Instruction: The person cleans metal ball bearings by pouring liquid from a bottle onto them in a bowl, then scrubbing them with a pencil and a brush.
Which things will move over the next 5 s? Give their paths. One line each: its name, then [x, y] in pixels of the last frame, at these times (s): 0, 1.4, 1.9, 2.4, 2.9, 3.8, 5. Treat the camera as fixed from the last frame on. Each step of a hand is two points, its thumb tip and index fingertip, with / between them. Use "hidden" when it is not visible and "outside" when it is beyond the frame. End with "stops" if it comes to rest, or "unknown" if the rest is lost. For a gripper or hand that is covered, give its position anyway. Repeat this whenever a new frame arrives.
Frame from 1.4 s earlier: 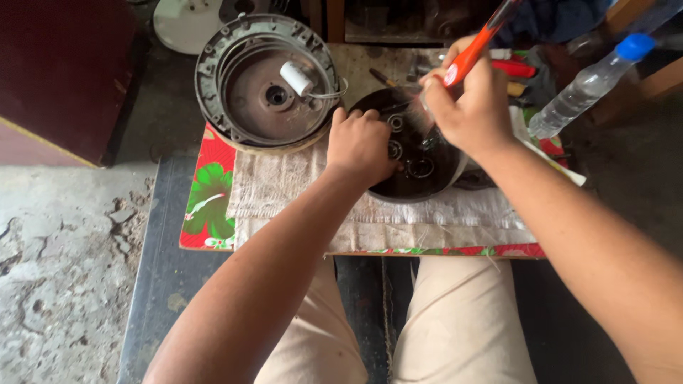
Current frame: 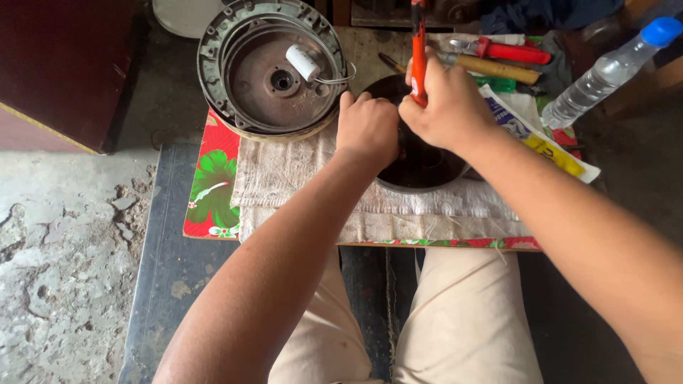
orange-handled paintbrush: [419, 70] [429, 67] [430, 67] [420, 76] [460, 75] [453, 86] [439, 75]
metal ball bearing: [398, 150] [398, 137] [398, 134] [400, 137] [401, 148] hidden [399, 138]
left hand: [393, 140]/[386, 130] [390, 138]/[387, 131] [392, 143]/[385, 131] [390, 143]/[384, 134] [384, 153]/[388, 147] [395, 152]/[389, 134] [388, 142]/[384, 131]
right hand: [409, 92]/[417, 75] [409, 86]/[422, 72] [412, 87]/[422, 73] [404, 98]/[412, 81] [435, 87]/[449, 74] [430, 90]/[443, 84] [417, 96]/[431, 88]

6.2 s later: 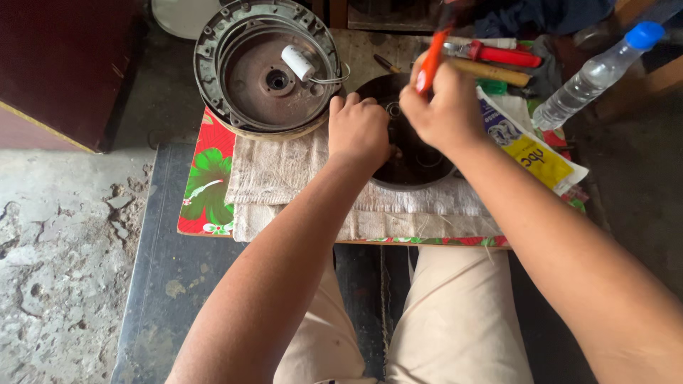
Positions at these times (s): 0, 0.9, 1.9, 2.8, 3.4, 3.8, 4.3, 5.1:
orange-handled paintbrush: [427, 73] [422, 70] [452, 48] [424, 62] [443, 60] [418, 74] [421, 80] [409, 81]
left hand: [390, 145]/[379, 129] [394, 150]/[381, 130] [402, 158]/[384, 129] [376, 136]/[382, 132] [382, 142]/[382, 133] [378, 137]/[379, 131] stops
right hand: [411, 80]/[423, 74] [407, 92]/[418, 82] [425, 68]/[437, 59] [408, 93]/[417, 86] [415, 85]/[428, 80] [405, 98]/[415, 87] [411, 99]/[422, 94] [403, 103]/[408, 96]

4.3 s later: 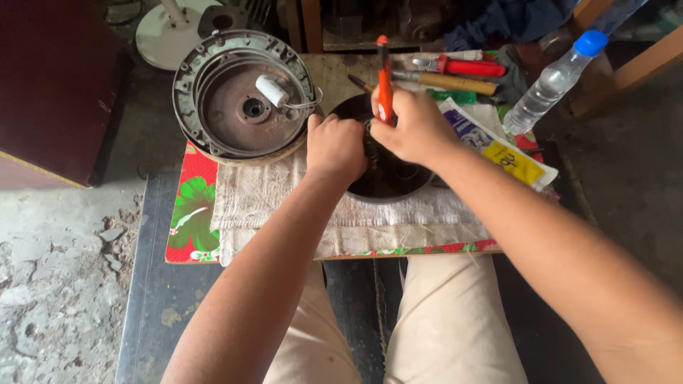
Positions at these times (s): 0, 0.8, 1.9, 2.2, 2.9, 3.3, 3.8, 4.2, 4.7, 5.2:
orange-handled paintbrush: [384, 98] [373, 100] [422, 93] [408, 95] [402, 83] [388, 96] [465, 71] [445, 83] [425, 95] [420, 94]
left hand: [355, 153]/[355, 148] [354, 150]/[354, 147] [369, 168]/[360, 147] [372, 169]/[359, 148] [371, 169]/[356, 152] [369, 166]/[356, 151] [372, 165]/[370, 133] [361, 150]/[375, 133] [362, 151]/[374, 138] [352, 153]/[356, 147]
right hand: [377, 116]/[386, 110] [370, 120]/[374, 113] [400, 106]/[413, 101] [381, 106]/[390, 102] [381, 107]/[394, 104] [382, 115]/[390, 108] [437, 75]/[453, 67] [413, 89]/[427, 86] [402, 104]/[412, 97] [389, 119]/[407, 96]

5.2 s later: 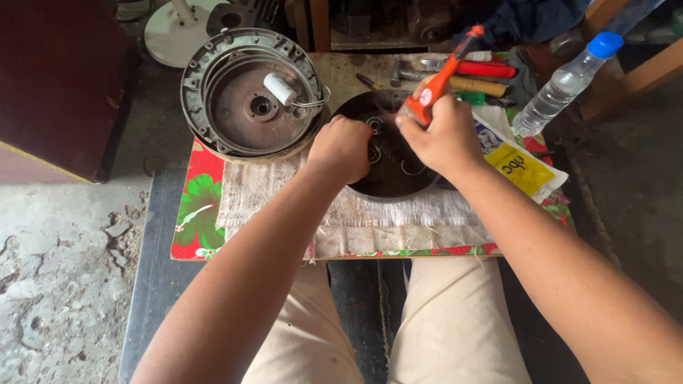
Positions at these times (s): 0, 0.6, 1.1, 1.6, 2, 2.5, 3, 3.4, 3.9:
orange-handled paintbrush: [430, 93] [403, 94] [409, 99] [423, 98] [422, 107] [418, 112] [421, 105] [458, 93] [415, 101]
left hand: [360, 153]/[364, 146] [366, 157]/[366, 148] [368, 158]/[365, 149] [374, 162]/[364, 147] [377, 165]/[366, 148] [377, 164]/[367, 148] [377, 160]/[368, 145] stops
right hand: [398, 119]/[417, 95] [390, 129]/[390, 114] [391, 129]/[394, 114] [395, 125]/[400, 114] [396, 121]/[400, 108] [394, 123]/[396, 109] [393, 128]/[395, 116] [422, 103]/[434, 91] [396, 128]/[399, 117]

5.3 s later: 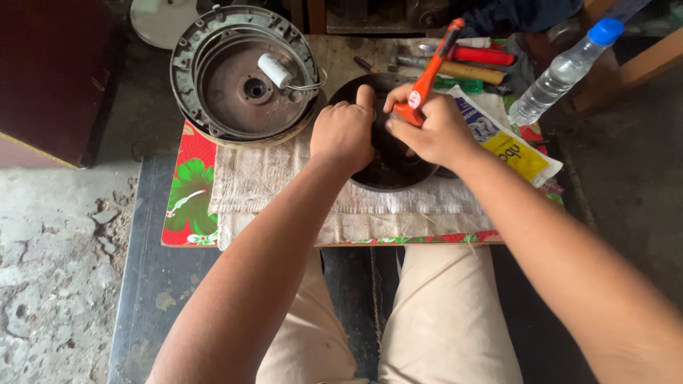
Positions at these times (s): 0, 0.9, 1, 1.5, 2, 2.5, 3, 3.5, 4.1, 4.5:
orange-handled paintbrush: [418, 93] [466, 83] [446, 91] [414, 85] [409, 86] [484, 56] [417, 94] [473, 75] [431, 84] [419, 81]
metal ball bearing: hidden [382, 140] [381, 143] [382, 136] [384, 129] [385, 122] [374, 113] [369, 123] hidden hidden
left hand: [372, 149]/[364, 105] [369, 152]/[371, 140] [373, 153]/[370, 131] [376, 154]/[365, 134] [375, 154]/[364, 134] [368, 110]/[385, 92] [364, 132]/[364, 116] [368, 140]/[367, 118] [364, 144]/[372, 120] [374, 151]/[367, 108]
right hand: [389, 124]/[392, 111] [424, 90]/[436, 74] [409, 103]/[417, 89] [383, 115]/[386, 101] [387, 117]/[388, 102] [439, 73]/[447, 57] [391, 118]/[388, 98] [432, 87]/[435, 69] [400, 109]/[401, 89] [392, 105]/[394, 91]

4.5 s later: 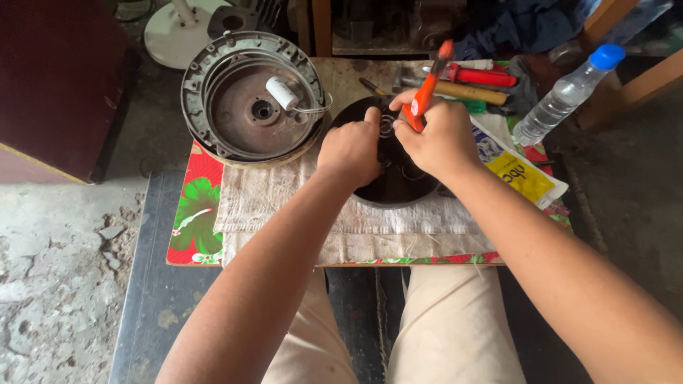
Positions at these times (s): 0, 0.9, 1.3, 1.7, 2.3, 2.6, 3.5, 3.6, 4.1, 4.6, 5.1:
orange-handled paintbrush: [420, 101] [426, 101] [410, 101] [421, 93] [463, 86] [435, 94] [417, 93] [408, 108] [422, 95] [415, 87] [412, 89]
metal ball bearing: hidden hidden hidden [383, 159] [396, 145] [388, 159] [381, 156] [382, 156] [383, 158] [383, 154] [383, 151]
left hand: [377, 168]/[370, 126] [372, 164]/[367, 124] [371, 164]/[366, 124] [370, 163]/[365, 126] [387, 161]/[381, 134] [376, 162]/[380, 149] [368, 155]/[372, 150] [368, 157]/[371, 150] [367, 155]/[372, 150] [374, 162]/[370, 148] [376, 164]/[369, 149]
right hand: [395, 124]/[396, 111] [393, 125]/[392, 112] [394, 129]/[393, 116] [395, 119]/[396, 107] [426, 100]/[430, 91] [408, 121]/[408, 111] [396, 121]/[396, 111] [391, 132]/[391, 118] [402, 124]/[402, 114] [391, 122]/[394, 112] [399, 122]/[399, 110]

